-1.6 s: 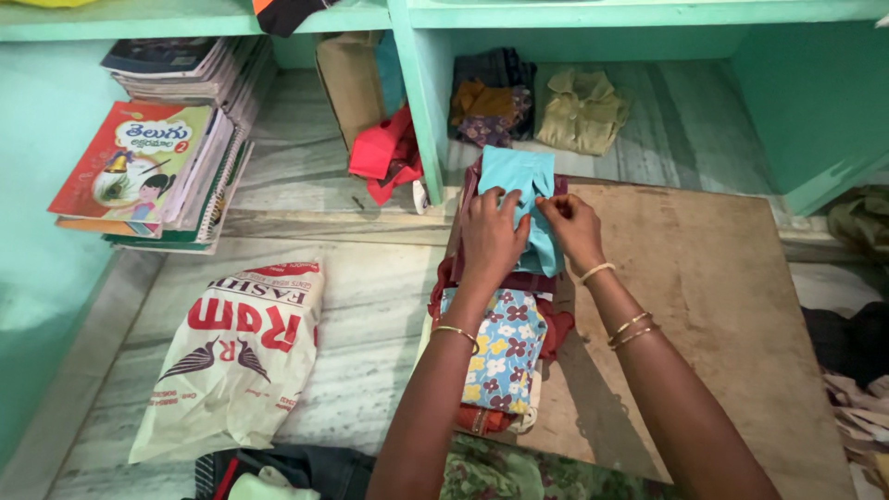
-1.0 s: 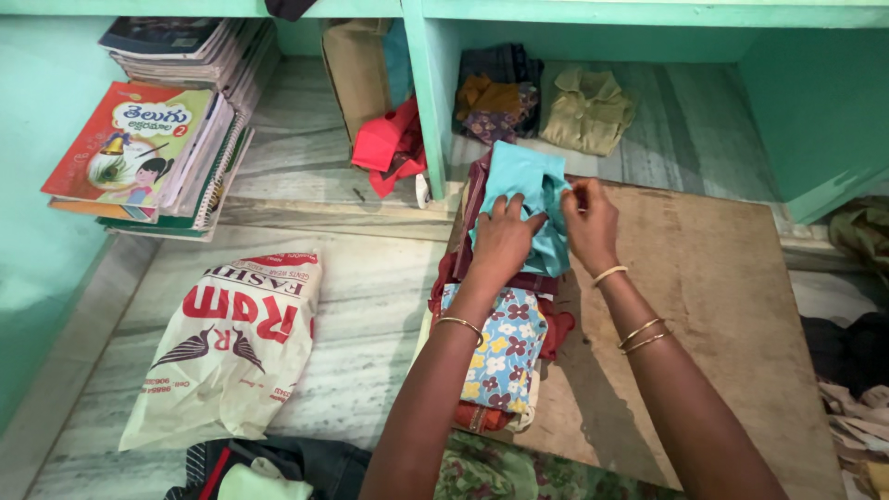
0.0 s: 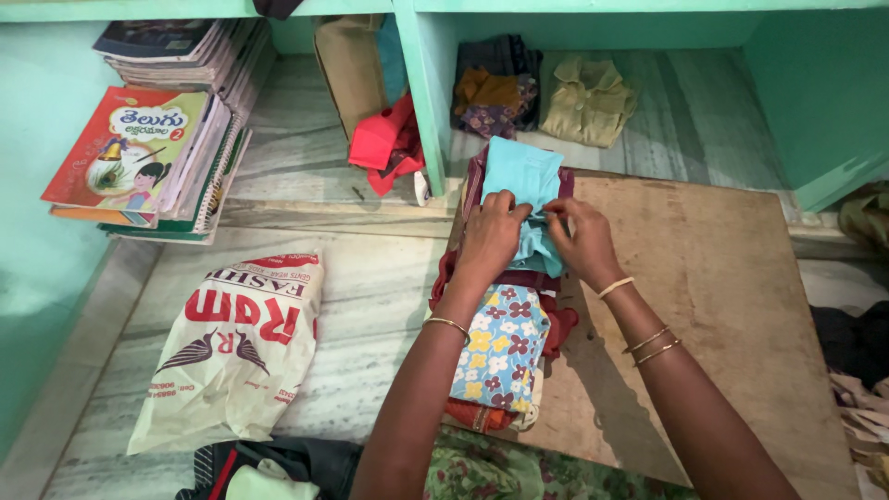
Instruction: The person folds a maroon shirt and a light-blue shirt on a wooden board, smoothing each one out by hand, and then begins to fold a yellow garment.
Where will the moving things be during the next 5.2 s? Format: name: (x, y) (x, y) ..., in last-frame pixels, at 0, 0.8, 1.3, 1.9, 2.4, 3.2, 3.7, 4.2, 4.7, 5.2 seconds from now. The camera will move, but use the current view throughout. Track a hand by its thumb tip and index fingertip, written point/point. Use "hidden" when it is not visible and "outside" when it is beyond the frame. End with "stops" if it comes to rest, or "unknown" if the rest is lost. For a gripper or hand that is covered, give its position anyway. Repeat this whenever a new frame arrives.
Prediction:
light-blue shirt: (525, 199) (517, 198) (513, 203) (522, 219) stops
left hand: (516, 223)/(527, 209) (537, 242)/(523, 215) (532, 245)/(520, 219) (541, 223)/(519, 194) (675, 347)/(672, 313) (786, 385)/(780, 355) (797, 389)/(792, 361) (800, 397)/(795, 369) (813, 416)/(805, 384) (888, 470)/(865, 421)
right hand: (551, 217)/(547, 205) (487, 190)/(496, 161) (485, 188)/(492, 161) (606, 258)/(601, 245) (686, 355)/(694, 331) (784, 387)/(791, 368) (784, 391)/(795, 369) (811, 401)/(851, 386) outside outside

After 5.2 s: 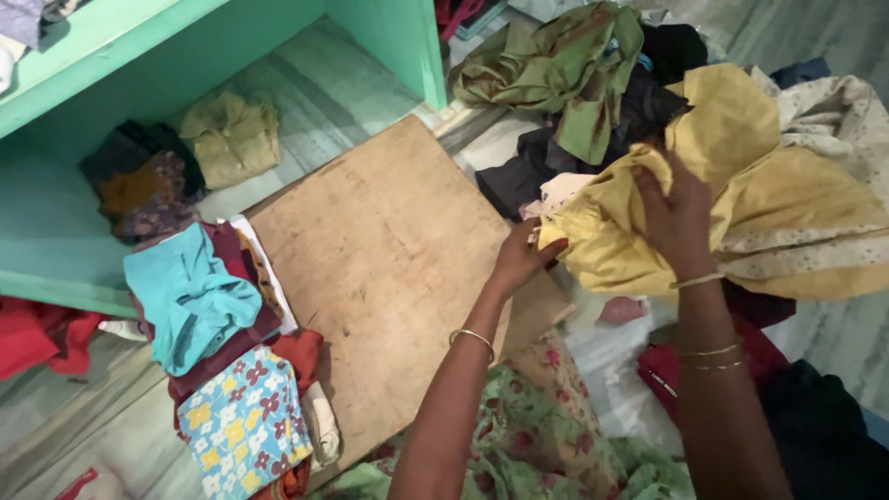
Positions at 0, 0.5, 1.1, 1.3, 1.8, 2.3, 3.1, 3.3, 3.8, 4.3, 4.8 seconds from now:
yellow pants: (646, 208) (597, 223) (536, 245) (539, 243) (532, 247) (533, 247) (439, 202) (410, 181) (341, 156) (236, 247) (169, 277)
left hand: (566, 242)/(547, 219) (524, 242)/(517, 233) (400, 269)/(395, 267) (400, 277)/(399, 278) (379, 275)/(398, 276) (401, 294)/(403, 284) (298, 225)/(257, 196) (210, 183)/(195, 154) (27, 213)/(25, 187) outside outside
right hand: (638, 171)/(641, 155) (574, 152)/(581, 135) (414, 237)/(400, 218) (413, 267)/(397, 247) (422, 292)/(409, 271) (425, 322)/(409, 298) (443, 246)/(431, 226) (446, 219)/(440, 200) (413, 131)/(405, 120) (377, 243)/(362, 236) (365, 278)/(350, 264)

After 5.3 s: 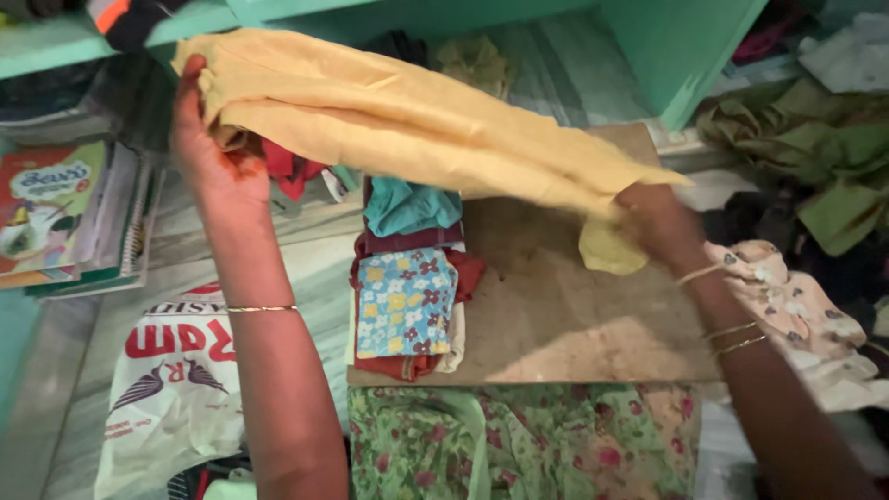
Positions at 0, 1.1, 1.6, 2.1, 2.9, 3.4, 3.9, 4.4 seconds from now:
yellow pants: (424, 132) (398, 196) (398, 190) (384, 183) (391, 197) (397, 202) (391, 203) (388, 204)
left hand: (189, 80)/(199, 57) (181, 144)/(193, 129) (179, 141)/(192, 124) (172, 152)/(184, 136) (163, 154)/(176, 139) (170, 160)/(184, 145) (163, 163)/(177, 148) (160, 165)/(173, 151)
right hand: (612, 229)/(616, 208) (601, 226)/(615, 221) (560, 232)/(559, 209) (588, 187)/(584, 181) (591, 237)/(606, 229) (592, 236)/(611, 226) (586, 244)/(618, 220) (577, 258)/(614, 231)

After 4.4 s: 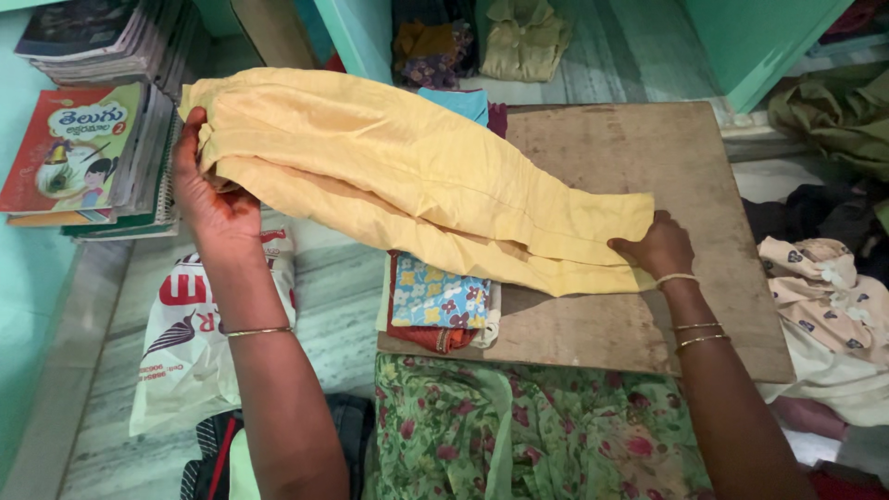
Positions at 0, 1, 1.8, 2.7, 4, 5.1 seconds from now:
yellow pants: (420, 181) (611, 232) (692, 226) (678, 199) (663, 205) (659, 179)
left hand: (188, 126)/(200, 112) (417, 161)/(418, 143) (515, 217)/(522, 190) (505, 107)/(515, 74) (739, 314)/(760, 278) (748, 251)/(759, 232)
right hand: (610, 248)/(652, 222) (841, 198)/(852, 184) (888, 152)/outside outside (796, 282)/(818, 263) (831, 232)/(864, 214)

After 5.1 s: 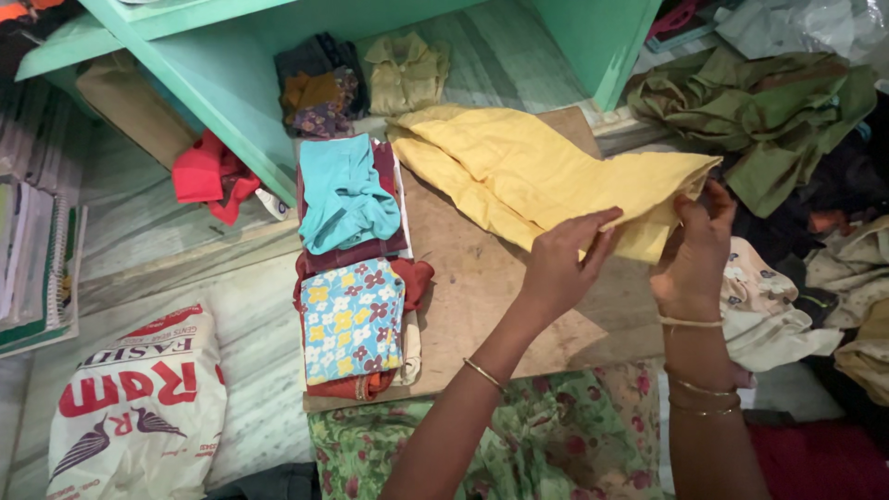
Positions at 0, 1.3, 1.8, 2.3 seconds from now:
yellow pants: (535, 181) (529, 171) (527, 171) (521, 168)
left hand: (615, 233)/(620, 215) (617, 229)/(608, 202) stops
right hand: (683, 201)/(705, 181) (613, 231)/(629, 194) (633, 230)/(638, 193) (630, 224)/(626, 197)

